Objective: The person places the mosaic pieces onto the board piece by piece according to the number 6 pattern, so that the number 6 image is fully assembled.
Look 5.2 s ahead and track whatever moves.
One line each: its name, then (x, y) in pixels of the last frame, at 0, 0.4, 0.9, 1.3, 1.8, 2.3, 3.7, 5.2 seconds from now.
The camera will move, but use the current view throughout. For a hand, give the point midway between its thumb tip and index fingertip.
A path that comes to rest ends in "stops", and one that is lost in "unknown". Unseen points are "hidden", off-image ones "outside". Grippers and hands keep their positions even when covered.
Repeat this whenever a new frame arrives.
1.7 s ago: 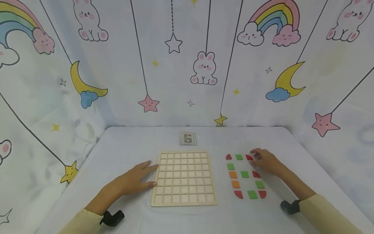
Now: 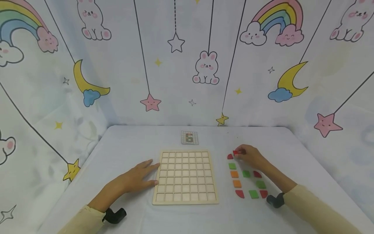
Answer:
red quarter-circle tile: (236, 153) (219, 152) (202, 155) (195, 158) (191, 160) stops
green square tile: (241, 157) (241, 157) (241, 157) (241, 157) (241, 157) (241, 157) (240, 156) (199, 154)
right hand: (237, 155) (220, 153) (202, 157) (195, 160) (194, 162) (207, 154) (243, 157) (200, 154)

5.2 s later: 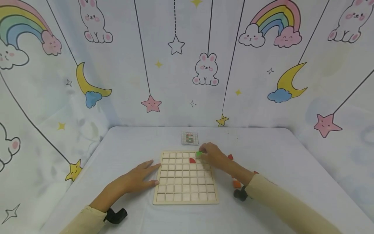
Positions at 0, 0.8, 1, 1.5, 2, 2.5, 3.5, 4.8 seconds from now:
green square tile: (199, 154) (186, 159) stops
red quarter-circle tile: (230, 157) (230, 157) (230, 157) (230, 157) (230, 157) (230, 157) (230, 157) (200, 153)
right hand: (200, 154) (187, 161) (187, 162) (186, 162) (195, 157) (223, 152) (231, 158) (201, 154)

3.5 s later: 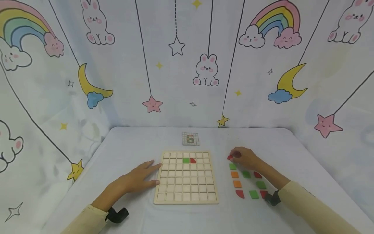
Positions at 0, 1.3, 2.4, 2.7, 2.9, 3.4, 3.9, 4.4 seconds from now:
red quarter-circle tile: (230, 157) (201, 153) (180, 160) stops
right hand: (232, 158) (202, 154) (180, 162) (181, 163) (182, 163) (197, 154) (222, 151) (234, 164)

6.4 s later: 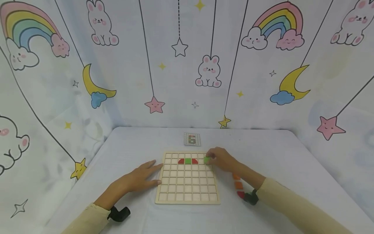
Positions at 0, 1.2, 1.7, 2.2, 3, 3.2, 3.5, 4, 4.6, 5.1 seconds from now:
green square tile: (207, 160) (182, 167) stops
red quarter-circle tile: (260, 176) (260, 176) (260, 176) (260, 176) (260, 176) (260, 176) (259, 176) (260, 174) (239, 166) (208, 169)
right hand: (207, 161) (182, 168) (183, 169) (204, 164) (257, 170) (261, 176) (261, 178) (261, 177) (241, 170) (209, 172)

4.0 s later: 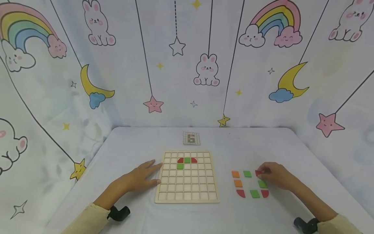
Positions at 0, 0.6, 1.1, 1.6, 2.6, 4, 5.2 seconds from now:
red quarter-circle tile: (259, 172) (238, 165) (207, 168) (196, 171) stops
green square tile: (247, 174) (247, 174) (247, 174) (247, 174) (247, 174) (248, 174) (229, 165)
right hand: (260, 176) (240, 168) (208, 171) (196, 174) (199, 174) (249, 176) (229, 167)

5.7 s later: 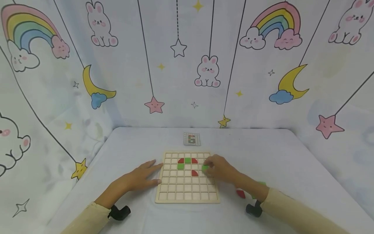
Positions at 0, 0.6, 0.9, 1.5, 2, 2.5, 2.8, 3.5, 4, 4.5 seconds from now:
green square tile: (206, 168) (189, 172) stops
orange square tile: (236, 175) (236, 175) (236, 175) (236, 175) (236, 175) (236, 175) (236, 175) (236, 174) (231, 171) (210, 167)
right hand: (205, 170) (189, 173) (188, 174) (188, 176) (197, 171) (221, 164) (235, 169) (237, 175) (232, 173) (211, 168)

